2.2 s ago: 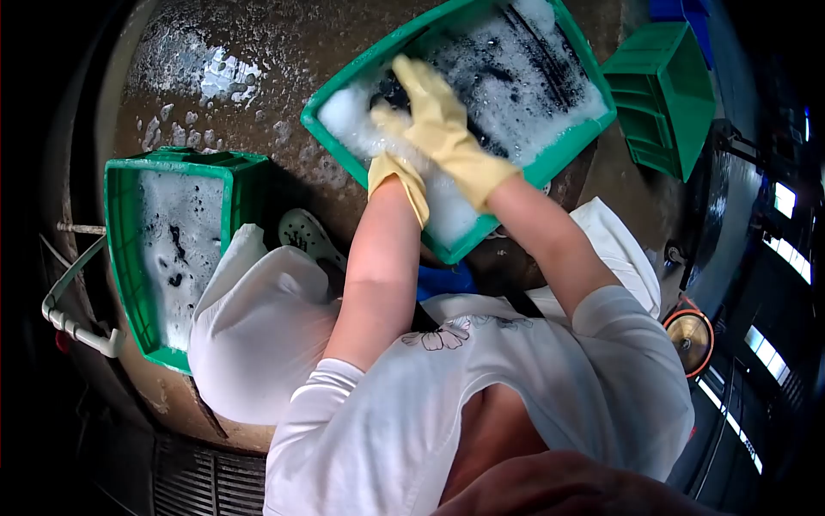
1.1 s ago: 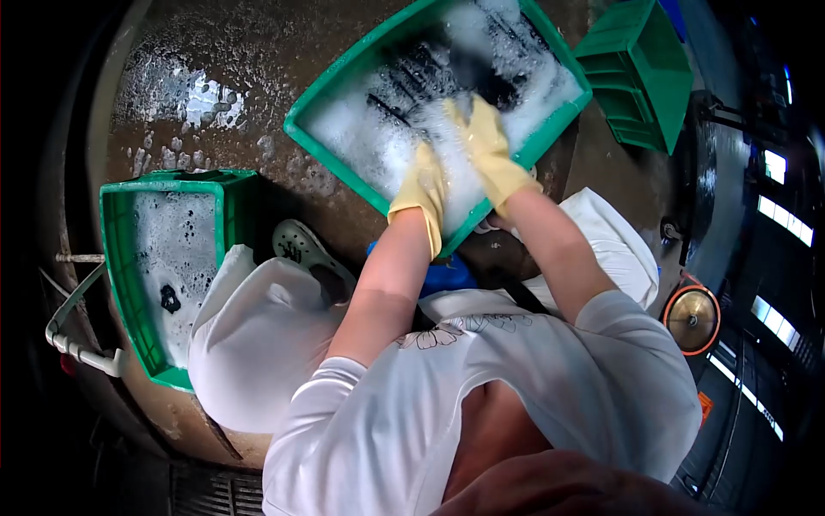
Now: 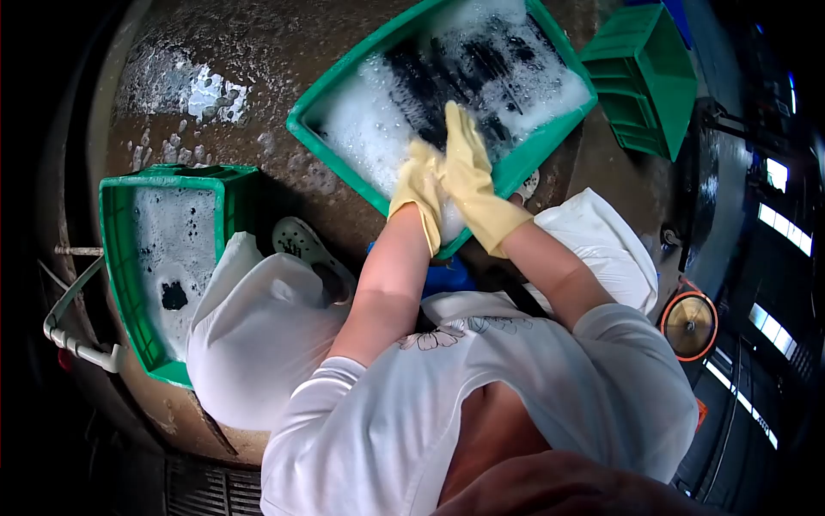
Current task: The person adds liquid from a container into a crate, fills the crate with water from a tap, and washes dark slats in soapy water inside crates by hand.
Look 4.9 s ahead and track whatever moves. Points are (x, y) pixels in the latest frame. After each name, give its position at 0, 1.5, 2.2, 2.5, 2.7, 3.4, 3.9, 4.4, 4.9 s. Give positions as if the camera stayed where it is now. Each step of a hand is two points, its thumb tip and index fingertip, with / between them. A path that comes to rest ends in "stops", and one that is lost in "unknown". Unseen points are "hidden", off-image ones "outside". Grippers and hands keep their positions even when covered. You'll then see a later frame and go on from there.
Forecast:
bundle of dark slats: (432, 97) (446, 86) (440, 99) (436, 122) (451, 113) (499, 156) (284, 143) (171, 259) (171, 259)
left hand: (415, 126)/(437, 118) (422, 143)/(449, 140) (414, 134)/(429, 124) (412, 130)/(425, 120) (445, 136)/(462, 128) (538, 178)/(556, 174) (355, 187)/(344, 155) (170, 248)/(159, 263) (362, 93)/(371, 106)
right hand: (424, 140)/(460, 99) (444, 111)/(475, 104) (420, 141)/(475, 92) (471, 98)/(497, 87) (469, 122)/(454, 119) (548, 193)/(521, 164) (365, 154)/(330, 147) (182, 249)/(185, 199) (466, 46)/(491, 39)

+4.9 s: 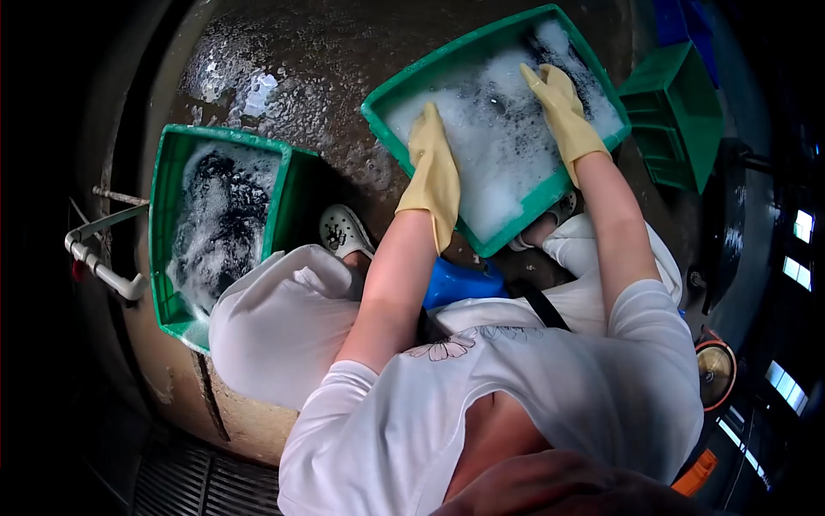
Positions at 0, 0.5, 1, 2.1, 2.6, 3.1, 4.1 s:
bundle of dark slats: hidden (484, 107) (485, 121) (489, 128) (493, 132) (491, 130) (485, 115)
left hand: (429, 96)/(433, 112) (419, 101)/(442, 98) (425, 91)/(450, 84) (463, 155)/(484, 153) (465, 143)/(486, 141) (451, 123)/(473, 119) (448, 103)/(467, 100)
right hand: (518, 70)/(539, 68) (450, 89)/(447, 90) (434, 97)/(460, 70) (503, 123)/(541, 107) (498, 125)/(538, 101) (490, 115)/(526, 91) (496, 74)/(515, 58)

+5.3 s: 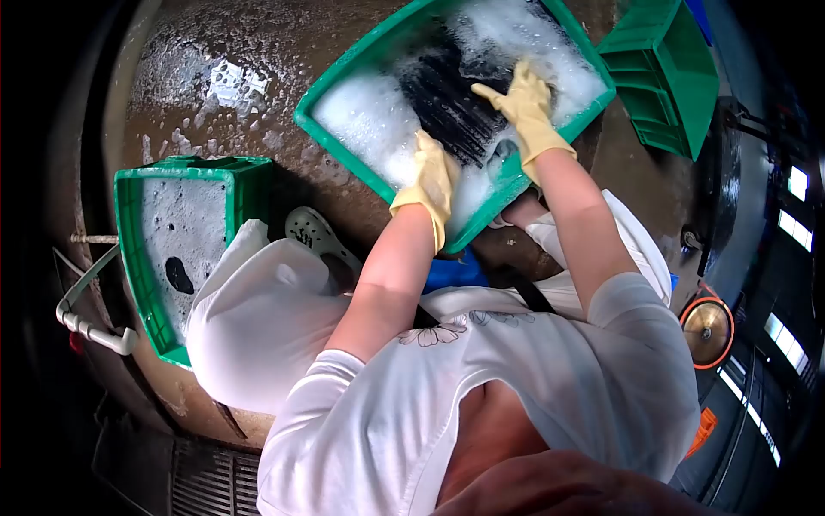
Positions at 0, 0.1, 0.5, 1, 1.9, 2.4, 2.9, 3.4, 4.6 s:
bundle of dark slats: (451, 103) (459, 101) (453, 112) (514, 143) (200, 209) (192, 259) (192, 259) hidden hidden
bundle of dark slats: hidden hidden hidden hidden hidden hidden (467, 54) (451, 89) (447, 87)
left hand: (436, 107)/(455, 104) (442, 110)/(461, 108) (470, 138)/(489, 135) (536, 165)/(558, 161) (185, 262)/(196, 241) (302, 111)/(275, 102) (376, 104)/(386, 89) (376, 85)/(398, 66) (426, 124)/(445, 116)
right hand: (472, 90)/(527, 63) (479, 83)/(526, 60) (474, 126)/(452, 120) (537, 158)/(524, 169) (182, 240)/(193, 212) (436, 53)/(455, 47) (412, 53)/(424, 39) (366, 95)/(393, 62) (443, 114)/(486, 84)

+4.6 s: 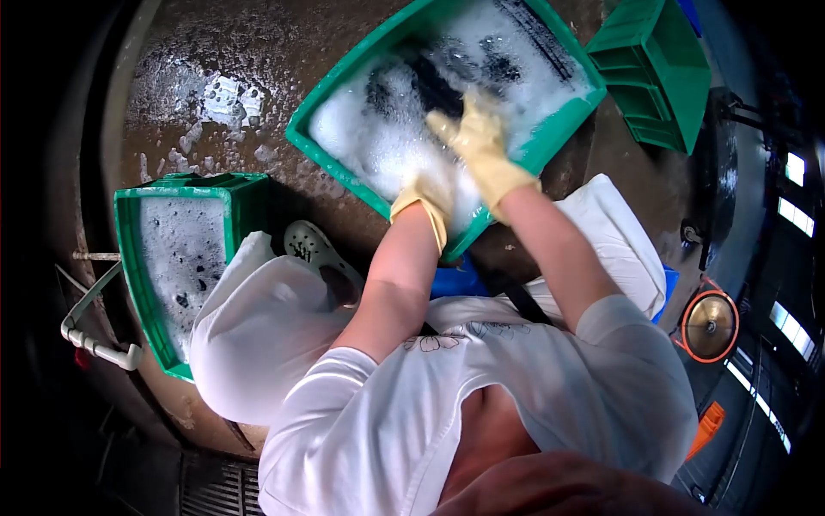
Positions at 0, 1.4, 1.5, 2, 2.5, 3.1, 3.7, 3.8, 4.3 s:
bundle of dark slats: (436, 97) (439, 107) (446, 88) (437, 97) (441, 97) (453, 91) (454, 97) (446, 113) (472, 149)
right hand: (433, 124)/(474, 91) (424, 53)/(447, 44) (398, 73)/(416, 67) (356, 111)/(382, 73) (454, 98)/(487, 87) (426, 126)/(479, 91) (474, 93)/(490, 81) (444, 124)/(443, 112) (494, 172)/(468, 165)

